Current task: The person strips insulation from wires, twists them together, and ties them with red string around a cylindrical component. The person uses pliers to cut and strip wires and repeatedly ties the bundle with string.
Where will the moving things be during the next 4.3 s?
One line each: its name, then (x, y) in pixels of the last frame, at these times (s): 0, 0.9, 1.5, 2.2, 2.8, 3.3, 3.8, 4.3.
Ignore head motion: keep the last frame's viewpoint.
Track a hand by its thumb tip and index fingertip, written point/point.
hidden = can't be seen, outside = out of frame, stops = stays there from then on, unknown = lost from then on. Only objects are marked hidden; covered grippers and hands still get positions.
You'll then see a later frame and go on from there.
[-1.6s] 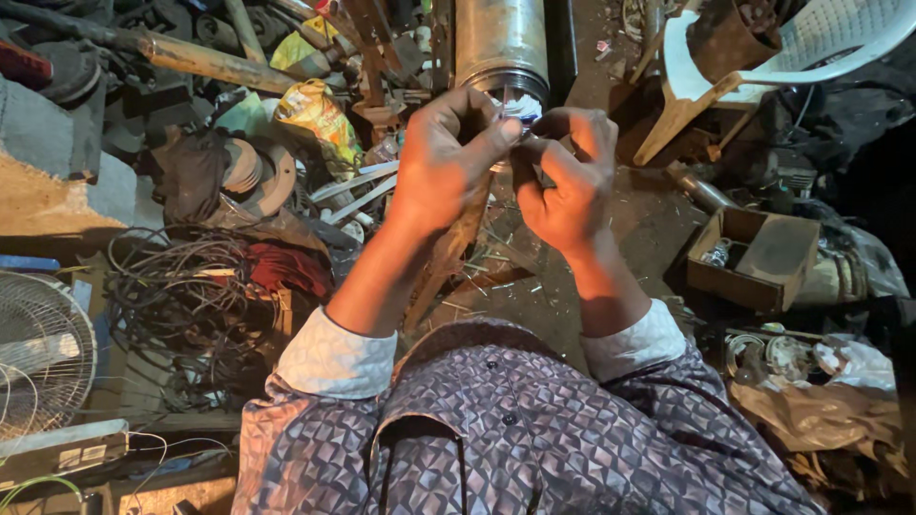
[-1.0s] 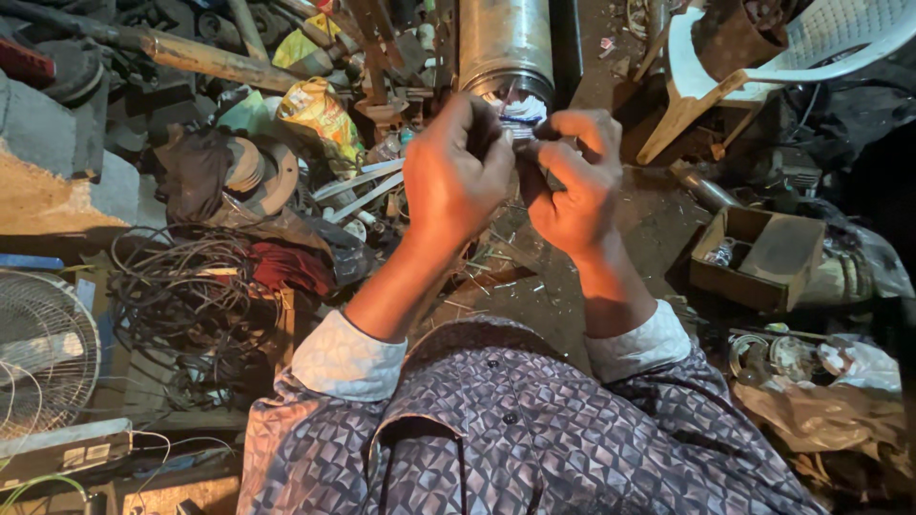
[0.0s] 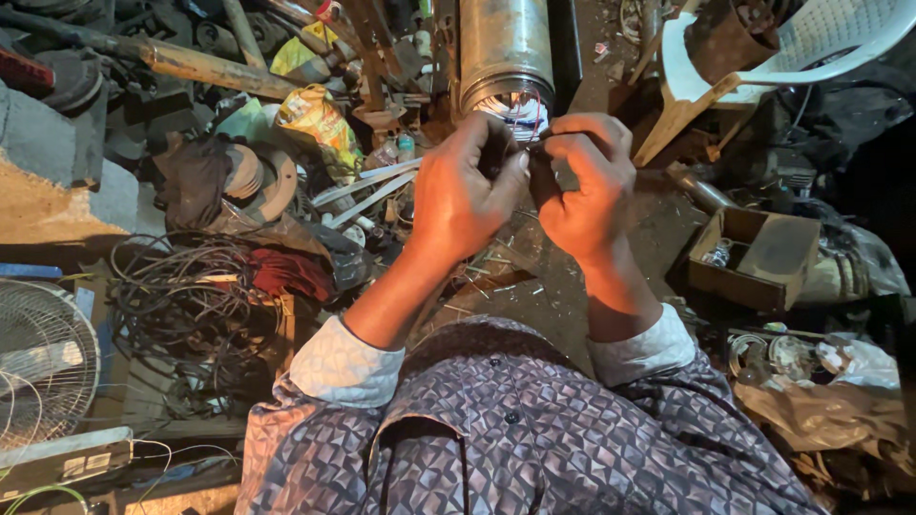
thin red string: (532, 132) (534, 126) (517, 143) (498, 185) (508, 168) (506, 165) (504, 162) (510, 138)
left hand: (523, 159)/(502, 146) (511, 150)/(506, 129) (492, 150)/(488, 145) (494, 101)/(480, 75) (508, 135)/(503, 120) (509, 130)/(508, 111) (509, 129)/(499, 119) (493, 143)/(486, 134)
right hand: (535, 160)/(550, 150) (533, 148)/(532, 142) (481, 185)/(492, 161) (505, 264)/(508, 244) (501, 182)/(509, 171) (493, 203)/(501, 212) (539, 195)/(516, 209) (545, 222)/(549, 209)

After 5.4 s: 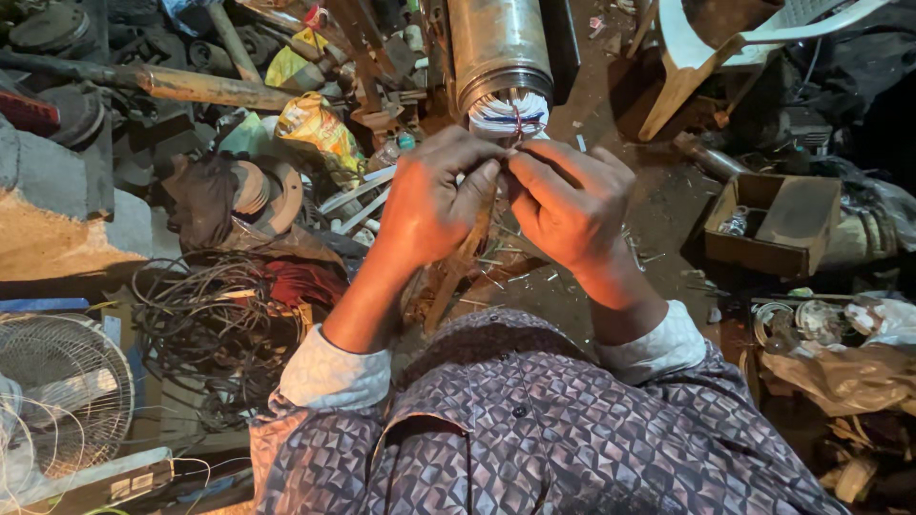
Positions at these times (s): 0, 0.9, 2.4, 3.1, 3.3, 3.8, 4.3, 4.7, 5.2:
thin red string: (515, 139) (525, 111) (516, 157) (514, 151) (506, 140) (520, 141) (536, 143) (549, 144) (537, 140)
left hand: (492, 167)/(501, 153) (508, 137)/(509, 114) (502, 161)/(501, 142) (498, 124)/(501, 94) (491, 118)/(500, 82) (497, 114)/(495, 103) (555, 93)/(549, 74) (542, 277)/(546, 260) (514, 147)/(520, 119)
right hand: (513, 175)/(516, 161) (541, 118)/(546, 109) (512, 168)/(539, 185) (495, 180)/(532, 168) (491, 152)/(524, 149) (520, 146)/(530, 151) (541, 153)/(552, 154) (575, 206)/(565, 234) (547, 154)/(546, 185)

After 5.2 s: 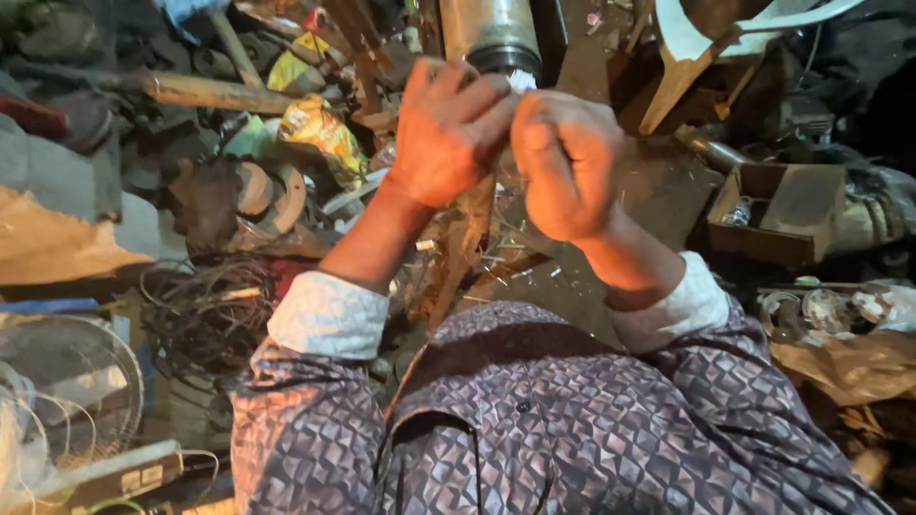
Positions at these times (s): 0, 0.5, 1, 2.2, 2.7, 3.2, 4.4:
thin red string: (530, 122) (519, 120) (483, 144) hidden hidden hidden (513, 107)
red-handled pliers: hidden hidden hidden outside (284, 513) (322, 487) (525, 196)
left hand: (508, 131)/(513, 103) (490, 126)/(489, 83) (484, 140)/(459, 52) (328, 495)/(317, 508) outside (347, 485)/(330, 482) (493, 135)/(484, 125)
right hand: (536, 126)/(538, 161) (642, 131)/(617, 132) (523, 120)/(550, 117) (525, 209)/(523, 192) (483, 207)/(482, 192) (465, 283)/(461, 266) (569, 283)/(516, 210)

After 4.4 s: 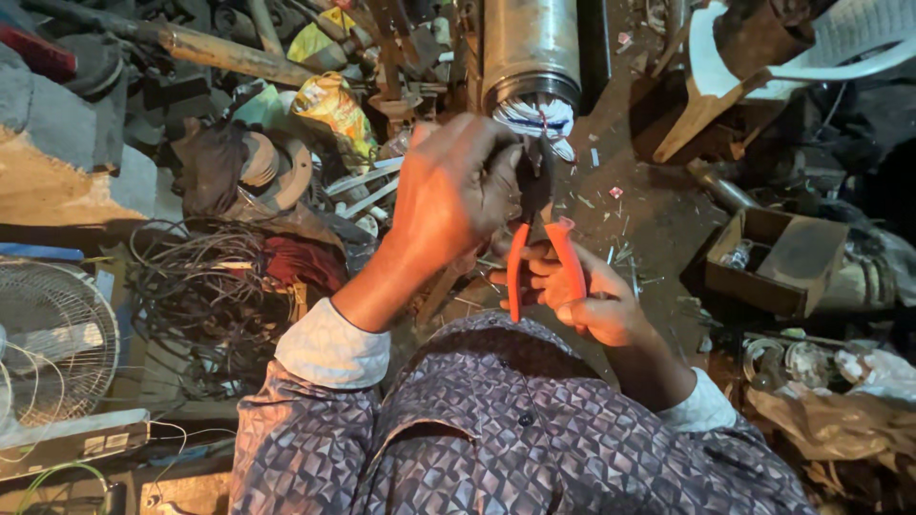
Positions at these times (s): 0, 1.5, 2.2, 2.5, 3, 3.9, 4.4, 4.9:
thin red string: (541, 132) hidden hidden hidden (401, 283) (492, 161) (484, 209) (467, 284)
red-handled pliers: (540, 226) (338, 298) outside outside outside stops
left hand: (516, 156)/(508, 146) (389, 279)/(397, 271) outside (235, 514)/(232, 514) (395, 290)/(394, 291) (469, 166)/(475, 131) (481, 204)/(486, 199) (479, 223)/(487, 228)
right hand: (568, 313)/(525, 230) (432, 263)/(424, 256) (434, 303)/(414, 288) (411, 341)/(400, 321) (417, 301)/(407, 284) (514, 167)/(516, 160) (509, 205)/(510, 186) (498, 203)/(494, 191)

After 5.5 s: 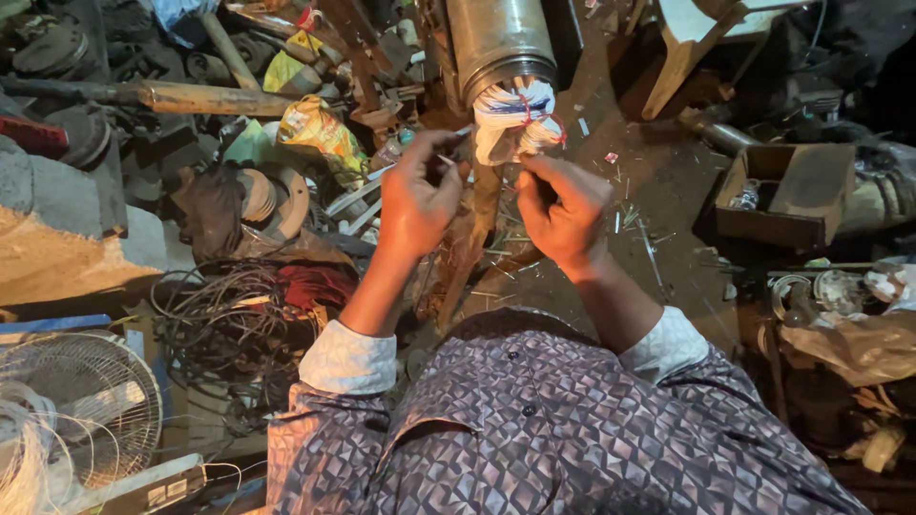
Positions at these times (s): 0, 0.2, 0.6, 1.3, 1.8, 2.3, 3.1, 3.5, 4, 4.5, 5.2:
thin red string: (494, 166) hidden hidden hidden (504, 173) (501, 193) (496, 225) (500, 166) (501, 182) (501, 199) (507, 174)
left hand: (456, 165)/(455, 140) (457, 168)/(459, 128) (468, 182)/(482, 128) (482, 156)/(482, 129) (491, 143)/(499, 125) (479, 151)/(479, 149) (478, 144)/(480, 138) (490, 164)/(470, 142) (462, 168)/(466, 138) (483, 198)/(472, 187) (505, 167)/(477, 145)
right hand: (524, 173)/(526, 157) (513, 164)/(519, 152) (511, 165)/(502, 150) (532, 160)/(515, 146) (516, 172)/(510, 137) (499, 211)/(503, 188) (512, 170)/(504, 134) (521, 175)/(504, 131) (539, 184)/(553, 107) (510, 204)/(505, 184) (524, 186)/(522, 178)

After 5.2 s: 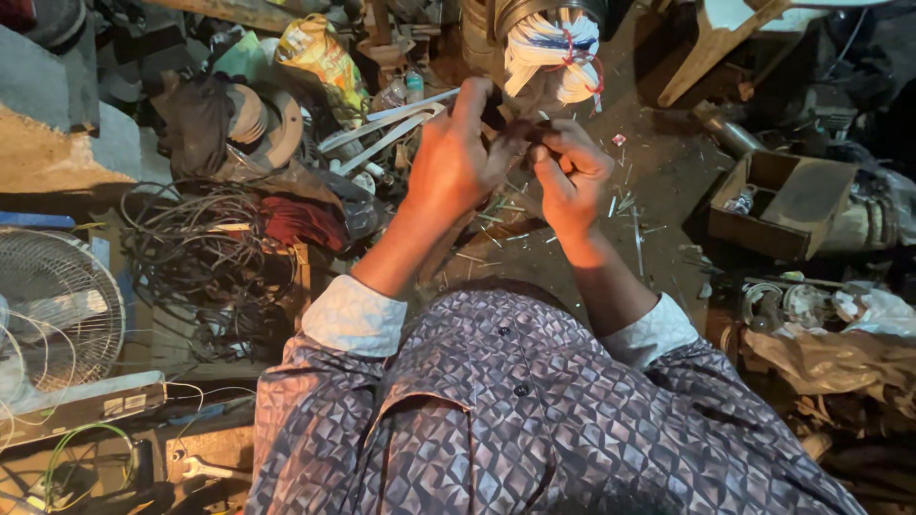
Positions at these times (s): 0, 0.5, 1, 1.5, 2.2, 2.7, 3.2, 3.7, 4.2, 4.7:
thin red string: (521, 132) (527, 131) (519, 112) (518, 112) (522, 110) (511, 126) (493, 98) (515, 88) (532, 129) (507, 97)
left hand: (522, 123)/(496, 94) (521, 125)/(494, 104) (505, 132)/(504, 112) (505, 135)/(505, 117) (505, 142)/(511, 118) (475, 156)/(482, 127) (441, 142)/(412, 111) (493, 94)/(482, 102) (518, 129)/(530, 124) (498, 111)/(494, 89)
right hand: (535, 148)/(534, 140) (541, 141)/(546, 137) (542, 128)/(535, 111) (538, 122)/(539, 112) (537, 129)/(535, 114) (540, 122)/(547, 117) (557, 135)/(569, 136) (589, 96)/(591, 98) (544, 149)/(537, 147) (536, 81)/(522, 85)

